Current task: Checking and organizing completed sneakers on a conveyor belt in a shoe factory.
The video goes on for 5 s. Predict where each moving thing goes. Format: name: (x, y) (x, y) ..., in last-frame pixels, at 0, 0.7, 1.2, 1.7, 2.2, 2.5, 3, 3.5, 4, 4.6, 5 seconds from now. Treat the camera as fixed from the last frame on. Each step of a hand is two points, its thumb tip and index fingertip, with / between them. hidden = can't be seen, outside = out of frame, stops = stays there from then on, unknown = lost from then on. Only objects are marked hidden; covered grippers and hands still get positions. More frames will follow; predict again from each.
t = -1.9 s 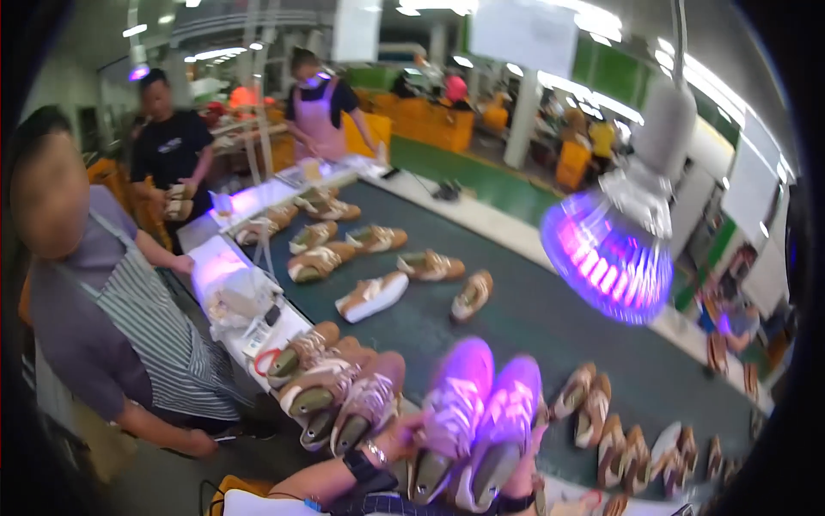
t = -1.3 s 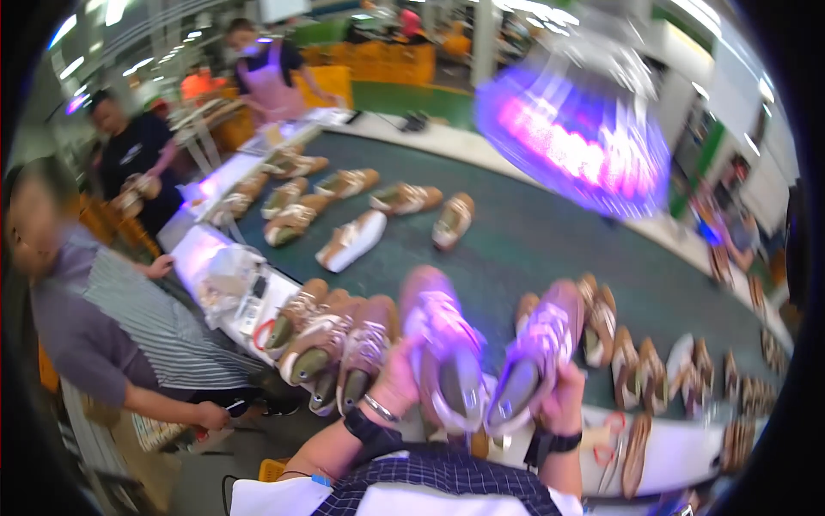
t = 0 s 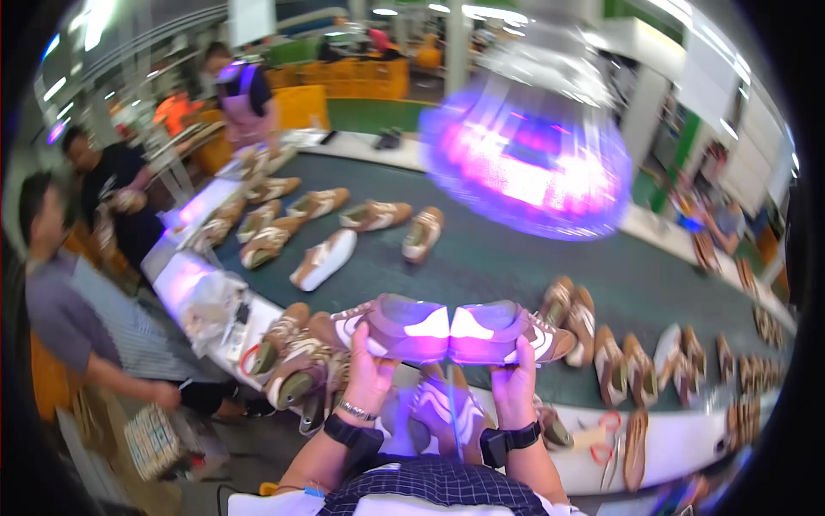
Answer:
brown sneaker with white stripes: (389, 329) (297, 333) (402, 351) (427, 356) (425, 370) (376, 289) (395, 298) stops
brown sneaker with white stripes: (509, 334) (377, 302) (432, 355) (446, 354) (471, 375) (494, 374) (460, 300) (435, 248) stops
brown sneaker with white stripes: (497, 323) (497, 323) (497, 323) (497, 323) (497, 323) (497, 323) (497, 323) (481, 333) (484, 334) (459, 335) (398, 385)
left hand: (359, 320)/(380, 311) (263, 333)/(275, 326) (352, 342)/(373, 340) (384, 342)/(407, 340) (393, 339)/(414, 337) (358, 298)/(381, 303) (364, 353)/(386, 359) (407, 373)/(427, 379) (396, 391)/(410, 397) (399, 379)/(413, 379) (380, 381)/(403, 375)
right hand: (521, 339)/(516, 323) (398, 298)/(391, 289) (454, 329)/(437, 314) (461, 327)/(441, 317) (500, 363)/(476, 362) (524, 375)/(492, 374) (487, 257)/(478, 258) (503, 358)/(516, 351) (486, 338)/(488, 329) (481, 355)/(474, 349) (487, 336)/(486, 331)

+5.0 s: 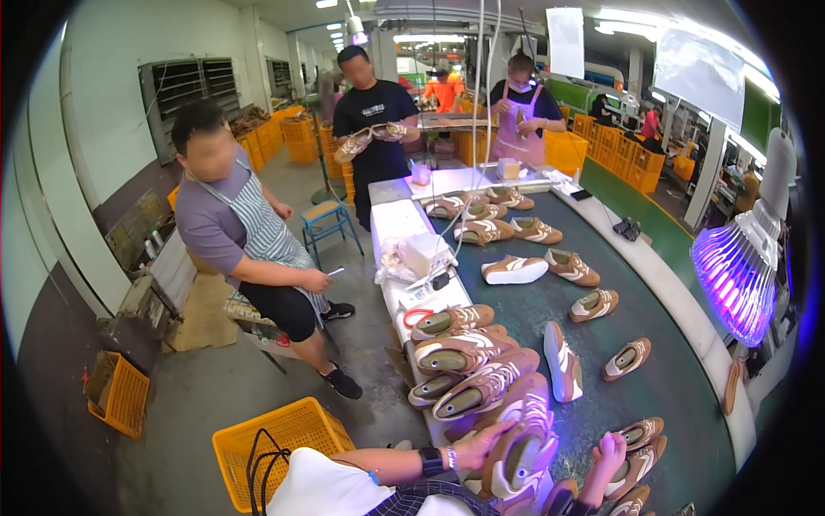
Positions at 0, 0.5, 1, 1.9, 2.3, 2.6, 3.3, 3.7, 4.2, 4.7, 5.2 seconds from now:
brown sneaker with white stripes: (518, 436) (504, 438) (511, 436) (536, 439) (540, 436) (542, 440) (522, 425) (540, 407) (545, 410) (543, 411) (537, 406)
brown sneaker with white stripes: (638, 435) (638, 439) (612, 450) (579, 457) (590, 465) (579, 476) (578, 478) (606, 478) (596, 486) (594, 486) (597, 495)
left hand: (516, 423)/(532, 432) (495, 431)/(509, 432) (503, 424)/(519, 432) (524, 426)/(538, 438) (527, 425)/(549, 436) (536, 425)/(551, 439) (521, 398)/(548, 415) (539, 388)/(555, 389) (545, 393)/(557, 396) stops
right hand: (604, 454)/(605, 450) (621, 437)/(626, 454) (622, 467)/(616, 459) (565, 509)/(572, 478) (576, 515)/(591, 479) (585, 506)/(579, 474) (596, 493)/(592, 467) (622, 491)/(622, 474) (614, 501)/(616, 486) (610, 499)/(613, 485) (605, 500)/(610, 488)

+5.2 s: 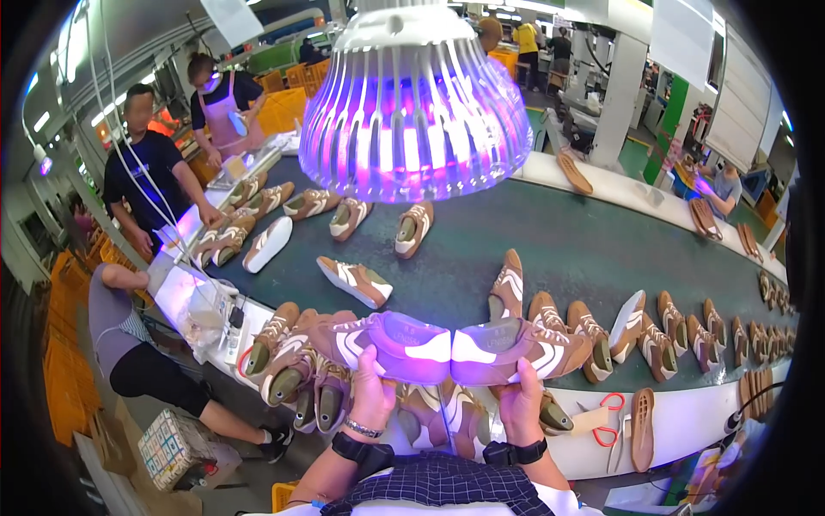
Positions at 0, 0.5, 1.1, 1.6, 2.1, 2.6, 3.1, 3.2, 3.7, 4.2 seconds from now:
brown sneaker with white stripes: (384, 346) (382, 346) (411, 296) (384, 287) stops
brown sneaker with white stripes: (518, 352) (518, 354) (508, 378) (452, 224) stops
brown sneaker with white stripes: (507, 285) (507, 285) (507, 285) (507, 285) (496, 292) (547, 345) (384, 365) (401, 382) (435, 402) (453, 392)
brown sneaker with white stripes: (331, 383) (331, 383) (331, 383) (331, 383) (331, 383) (337, 357) (336, 367) (342, 366) (342, 359) (371, 387)
left hand: (369, 345)/(381, 334) (369, 347)/(378, 336) (377, 316)/(377, 311) (367, 381)/(370, 376) (389, 422)/(393, 419) (347, 401)/(313, 372) (335, 405)/(314, 380) (346, 408)/(320, 381) (352, 400)/(324, 371) (349, 425)/(349, 382)
right hand: (522, 361)/(516, 347) (527, 367)/(524, 350) (525, 371)/(504, 366) (468, 261)/(487, 259) (491, 302)/(498, 301) (573, 361)/(525, 348) (415, 349)/(392, 354) (436, 365)/(409, 371) (470, 403)/(444, 400) (509, 406)/(454, 396)

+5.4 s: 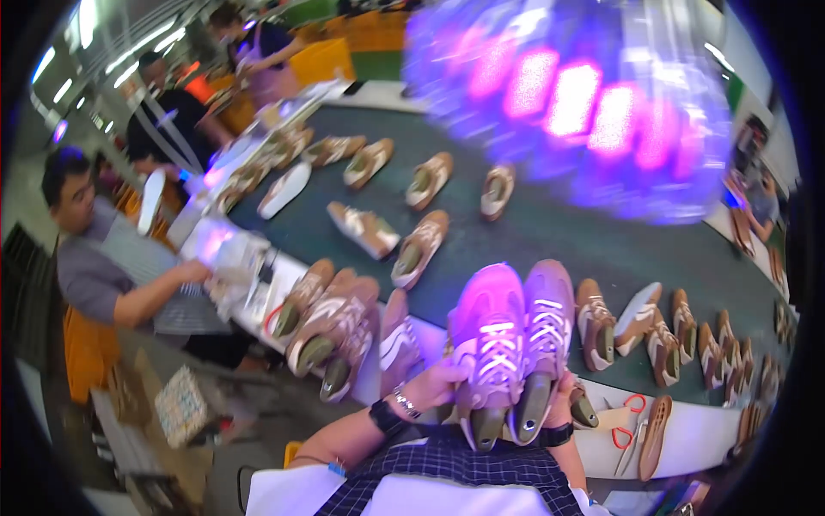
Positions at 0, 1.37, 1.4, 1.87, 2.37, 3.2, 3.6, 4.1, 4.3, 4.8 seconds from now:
brown sneaker with white stripes: (543, 348) (559, 340) (558, 340) (552, 339) (556, 357) (467, 210) stops
brown sneaker with white stripes: (490, 353) (433, 323) (434, 324) (433, 322) (440, 329) (394, 250) stops
left hand: (467, 366)/(489, 348) (411, 318)/(428, 306) (412, 318)/(428, 305) (416, 319)/(429, 305) (421, 325)/(436, 314) (265, 268)/(285, 261) (213, 315)/(235, 308) (216, 461)/(220, 461) (233, 418)/(249, 416) (221, 270)/(242, 252)
right hand: (573, 376)/(528, 365) (559, 348)/(545, 333) (558, 349)/(545, 334) (551, 348)/(540, 335) (553, 372)/(550, 348) (514, 297)/(514, 301) (486, 299)/(491, 294) (414, 262)/(420, 258) (374, 261)/(380, 254) (311, 175)/(311, 182)

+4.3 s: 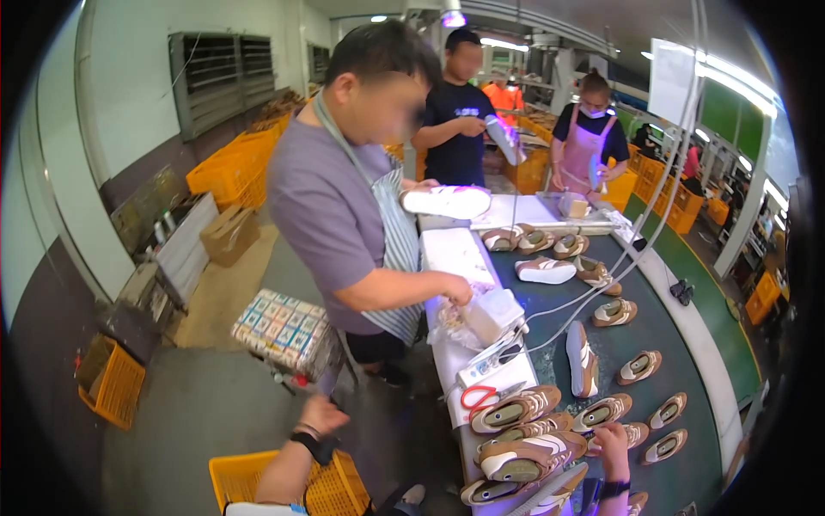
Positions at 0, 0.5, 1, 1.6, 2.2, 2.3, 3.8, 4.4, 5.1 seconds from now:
brown sneaker with white stripes: (616, 509) (616, 509) (616, 509) (616, 509) (616, 509) (616, 509) (616, 509) (616, 509) (592, 482)
left hand: (323, 400)/(335, 409) (521, 336)/(548, 340) (450, 441)/(468, 448) (457, 452)/(459, 458) (525, 481)/(522, 487) (531, 485)/(527, 489) (610, 319)/(620, 325) (556, 502)/(563, 501) outside
right hand: (596, 429)/(599, 426) (623, 323)/(615, 327) (593, 508)/(595, 504) outside outside outside (683, 367)/(674, 360) outside (622, 508)/(626, 507)

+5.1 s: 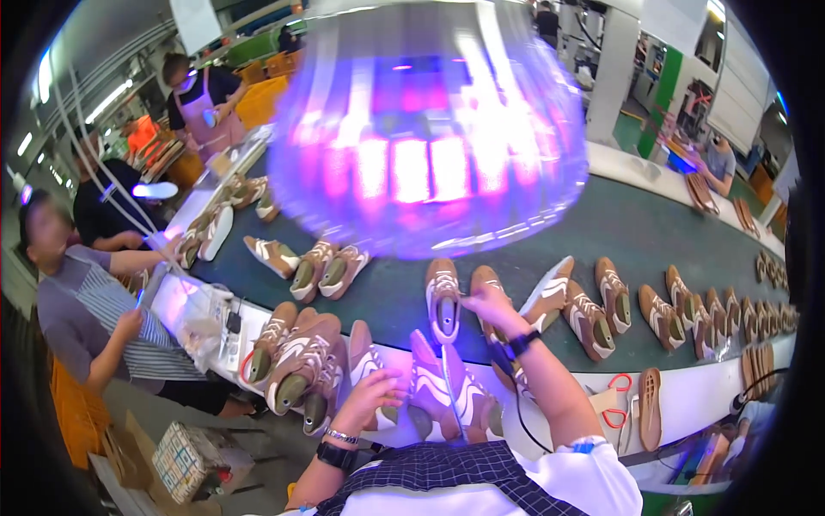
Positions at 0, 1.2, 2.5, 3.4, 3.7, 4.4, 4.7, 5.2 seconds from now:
brown sneaker with white stripes: (442, 299) (395, 371) (396, 380) (392, 378) (394, 367) (398, 340) (399, 337) (390, 341)
brown sneaker with white stripes: (548, 293) (546, 291) (474, 365) (503, 369) (520, 339) (538, 335) (539, 330) (545, 338)
left hand: (396, 382)/(405, 376) (367, 369)/(413, 370) (372, 379)/(394, 363) (358, 398)/(399, 384) unknown
right hand: (465, 302)/(475, 294) (526, 301)/(554, 315) (511, 353)/(473, 332) (522, 361)/(476, 359) (546, 340)/(507, 334) (541, 344)/(532, 331) (540, 341)/(532, 329) (536, 354)/(534, 341)

